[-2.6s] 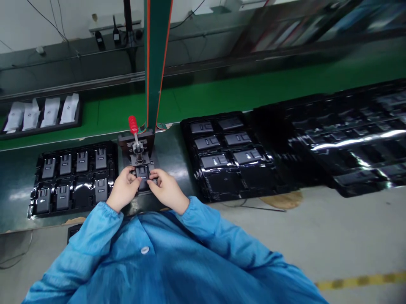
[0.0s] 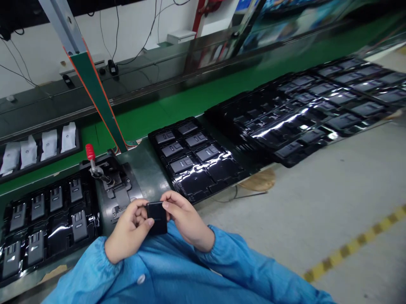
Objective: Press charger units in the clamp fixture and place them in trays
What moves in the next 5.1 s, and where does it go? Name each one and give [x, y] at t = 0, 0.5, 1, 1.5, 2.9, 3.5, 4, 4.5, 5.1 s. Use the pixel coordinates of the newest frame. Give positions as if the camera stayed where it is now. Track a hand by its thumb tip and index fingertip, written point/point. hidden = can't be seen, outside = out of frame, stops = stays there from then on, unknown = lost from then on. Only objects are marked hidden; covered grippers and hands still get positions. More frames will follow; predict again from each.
black charger unit: [156, 218] [161, 218] [156, 220] [148, 219] [164, 213] [175, 212] [234, 176] [226, 168] [225, 169]
left hand: [152, 218]/[148, 203] [157, 217]/[154, 204] [151, 218]/[148, 204] [144, 219]/[141, 205] [157, 216]/[155, 200] [167, 211]/[163, 197] [188, 220]/[181, 202] [181, 228]/[178, 223] [157, 227]/[155, 224]
right hand: [161, 202]/[162, 203] [166, 203]/[168, 204] [160, 205]/[164, 205] [153, 208]/[157, 205] [169, 205]/[170, 202] [179, 204]/[177, 194] [236, 169]/[234, 168] [233, 162]/[235, 162] [237, 168]/[235, 168]

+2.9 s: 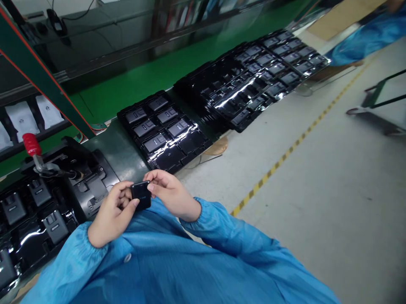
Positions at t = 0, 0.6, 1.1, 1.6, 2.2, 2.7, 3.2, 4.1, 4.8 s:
black charger unit: [141, 196] [150, 192] [195, 147] [191, 140] [192, 140] [192, 143] stops
black charger unit: [55, 226] [55, 226] [55, 226] [55, 226] [55, 226] [55, 226] [55, 226] [56, 225] [92, 199]
left hand: [135, 199]/[132, 184] [145, 192]/[140, 179] [164, 195]/[157, 179] [159, 203]/[156, 198] [136, 209]/[136, 205] [102, 222]/[103, 213] [30, 235]/[31, 238] [57, 224]/[52, 230] [90, 199]/[87, 205]
right hand: [145, 187]/[147, 182] [155, 184]/[152, 173] [202, 139]/[201, 138] [200, 133]/[201, 132] [202, 138]/[201, 138] [203, 141]/[202, 143] unknown

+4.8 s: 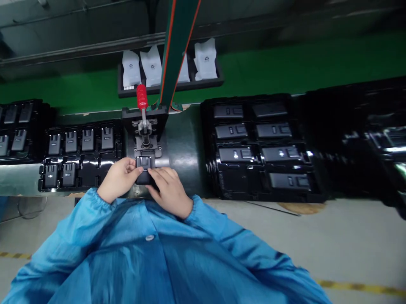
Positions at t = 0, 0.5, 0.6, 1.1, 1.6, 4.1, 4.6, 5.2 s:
left hand: [142, 168]/[137, 170] [148, 160]/[140, 169] [148, 160]/[140, 169] [147, 166]/[139, 170] [123, 159]/[122, 154] [156, 184]/[177, 173] unknown
right hand: [146, 185]/[145, 171] [152, 175]/[150, 163] [152, 174]/[150, 163] [153, 174]/[151, 163] [140, 117]/[141, 99] unknown

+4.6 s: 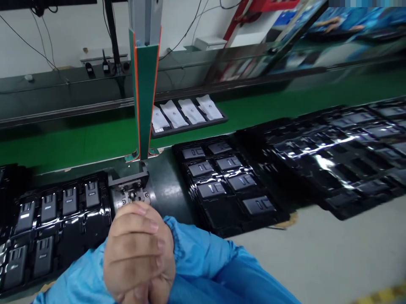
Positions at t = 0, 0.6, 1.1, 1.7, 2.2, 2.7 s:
black charger unit: [136, 216] [136, 216] [137, 213] [133, 224] [146, 253] [185, 242]

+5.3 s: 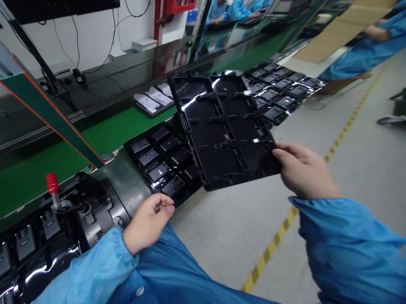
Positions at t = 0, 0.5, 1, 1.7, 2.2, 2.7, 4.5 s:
empty black plastic tray: [225, 128] [322, 113] [233, 142] [170, 162] [169, 163] [167, 163] [173, 162]
left hand: [174, 209]/[173, 207] [172, 248]/[175, 246] [166, 208]/[166, 215] [152, 178]/[148, 187] [151, 178]/[143, 173] [153, 174]/[144, 167] [158, 211]/[156, 199]
right hand: [274, 144]/[265, 145] [262, 150]/[263, 151] unknown

